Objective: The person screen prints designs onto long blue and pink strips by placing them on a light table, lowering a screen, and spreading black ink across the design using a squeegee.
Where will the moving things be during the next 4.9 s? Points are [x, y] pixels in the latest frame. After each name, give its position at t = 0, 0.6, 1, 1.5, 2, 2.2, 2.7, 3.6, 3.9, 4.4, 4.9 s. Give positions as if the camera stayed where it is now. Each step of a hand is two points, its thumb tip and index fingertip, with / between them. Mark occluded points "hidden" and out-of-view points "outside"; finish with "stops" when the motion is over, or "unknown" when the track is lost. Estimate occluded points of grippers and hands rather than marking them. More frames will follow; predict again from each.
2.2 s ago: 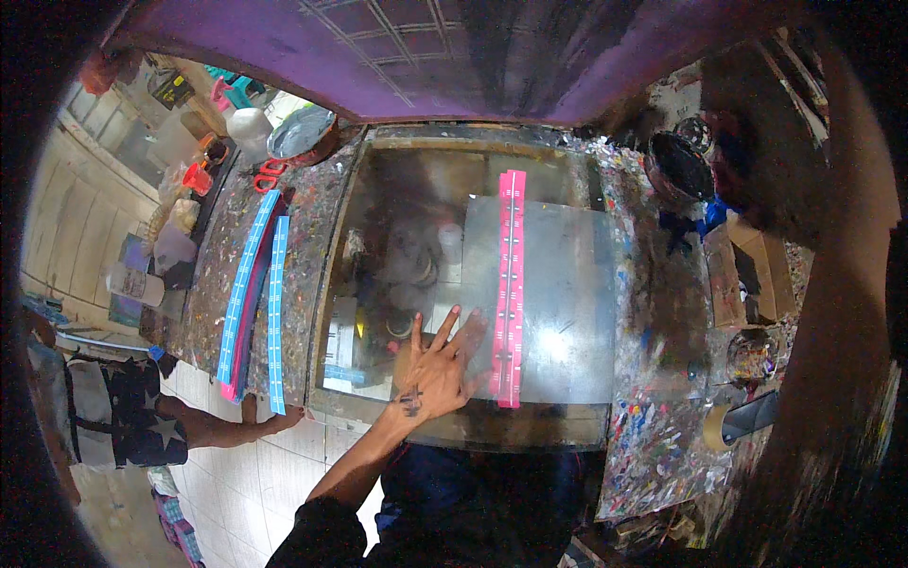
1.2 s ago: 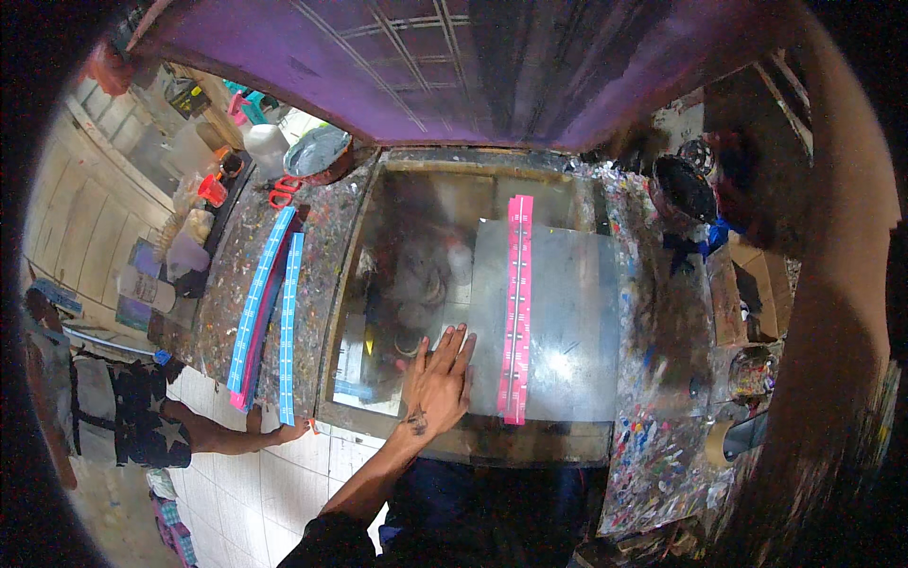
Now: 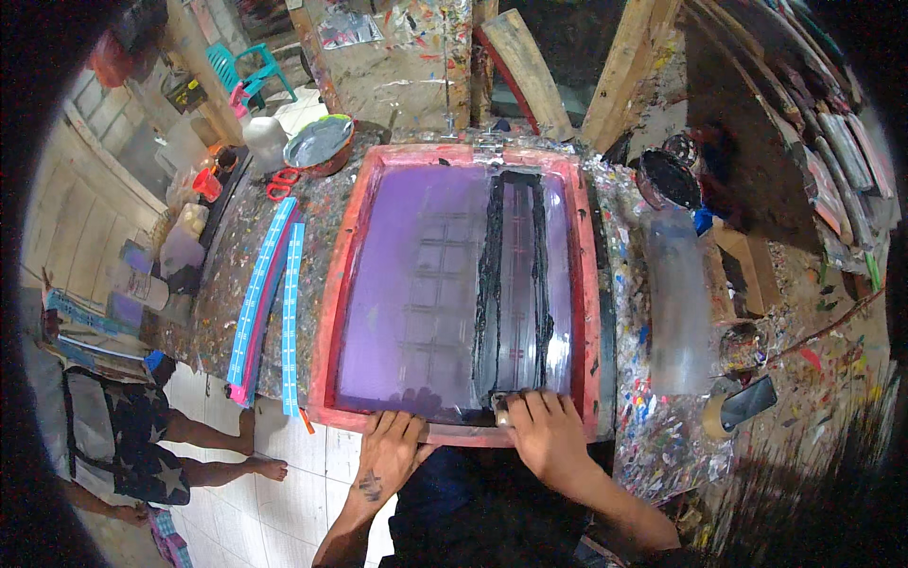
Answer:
red-framed purple printing screen: [461, 291] [456, 289] [456, 284] [454, 284] [460, 286] [448, 284] [430, 84] [469, 30] [470, 33] [471, 40] [476, 28]
small squeegee: [514, 406] [512, 376] [519, 184] [515, 156] [517, 398] [526, 390] outside hidden hidden hidden hidden
clear plastic sheet: [678, 305] [678, 305] [678, 305] [678, 305] [678, 305] [678, 305] [678, 305] hidden hidden [670, 303] [553, 304]
left hand: [432, 444]/[420, 420] [439, 440]/[425, 418] [438, 444]/[428, 415] [431, 450]/[424, 421] [436, 440]/[422, 419] [423, 446]/[400, 414] [538, 141]/[562, 157] [115, 297]/[91, 285] [546, 401]/[538, 357] [662, 412]/[672, 376] [523, 395]/[493, 356]
right hand: [510, 427]/[514, 404] [516, 396]/[505, 383] [519, 191]/[522, 179] [519, 171]/[517, 156] [518, 412]/[519, 398] [506, 405]/[535, 386] outside/[624, 13] outside unknown

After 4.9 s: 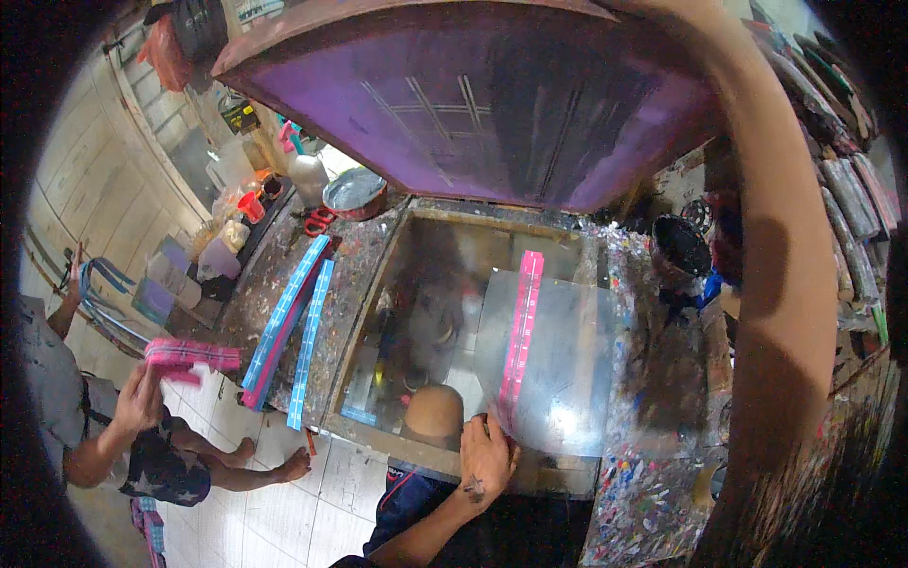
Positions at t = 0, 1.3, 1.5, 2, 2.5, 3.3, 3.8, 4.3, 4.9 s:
red-framed purple printing screen: [482, 106] [486, 98] [496, 99] [487, 95] [499, 118] [493, 110] [488, 114] [483, 118] [498, 107]
left hand: [515, 446]/[491, 406] [510, 396]/[493, 365] [510, 388]/[494, 357] [501, 399]/[499, 366] [482, 426]/[485, 392] [477, 430]/[490, 392] [458, 408]/[458, 374] [483, 433]/[491, 395] [494, 414]/[496, 374]

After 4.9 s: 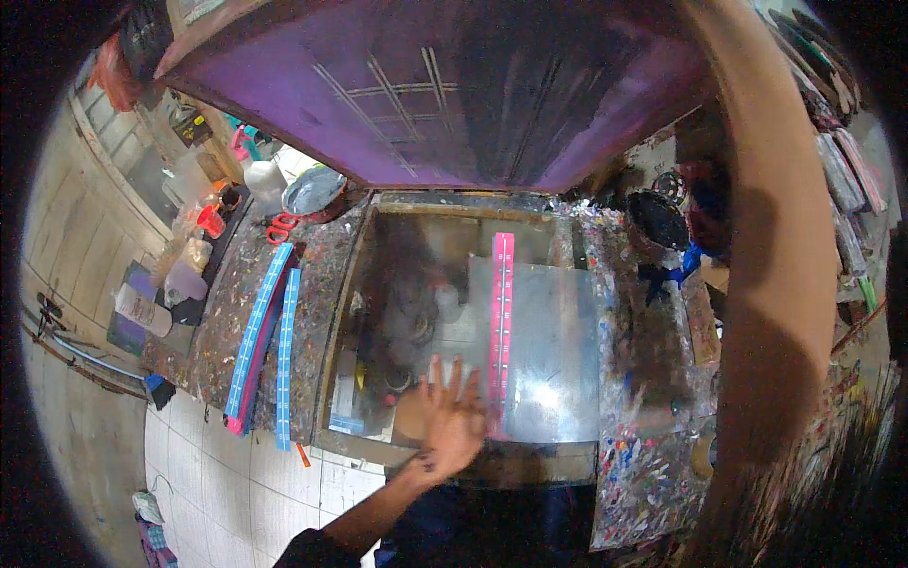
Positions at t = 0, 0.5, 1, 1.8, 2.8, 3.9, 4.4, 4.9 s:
red-framed purple printing screen: [454, 88] [419, 333] [429, 343] [441, 337] [436, 342] [443, 337] [437, 345] [417, 352]
small squeegee: hidden [491, 392] [504, 386] [519, 201] [511, 408] [507, 230] [497, 358] [494, 458]
left hand: [479, 409]/[475, 368] [350, 425]/[339, 378] [407, 491]/[401, 473] [415, 493]/[410, 468] [417, 481]/[407, 458] [419, 495]/[414, 472] [411, 498]/[406, 473] [391, 489]/[372, 460]
right hand: outside [454, 402]/[501, 389] [516, 386]/[512, 379] [519, 213]/[521, 197] [509, 419]/[514, 411] [513, 239]/[510, 228] [512, 366]/[507, 350] [473, 471]/[502, 451]

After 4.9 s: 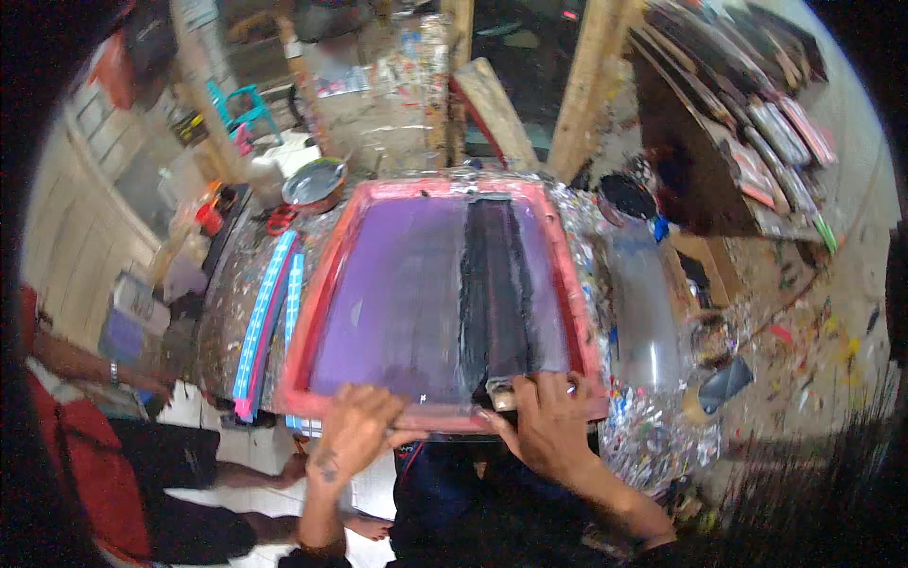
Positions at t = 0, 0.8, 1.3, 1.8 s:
red-framed purple printing screen: [443, 301] [444, 120] [419, 102] [424, 102]
small squeegee: [514, 393] [551, 35] hidden hidden
pink patterned strip: hidden [529, 230] [276, 319] [268, 325]
left hand: [417, 436]/[399, 407] [523, 258]/[528, 262] [225, 303]/[214, 303] [644, 417]/[654, 379]
right hand: [495, 408]/[521, 384] [520, 32]/[570, 54] [533, 5]/outside [566, 15]/outside

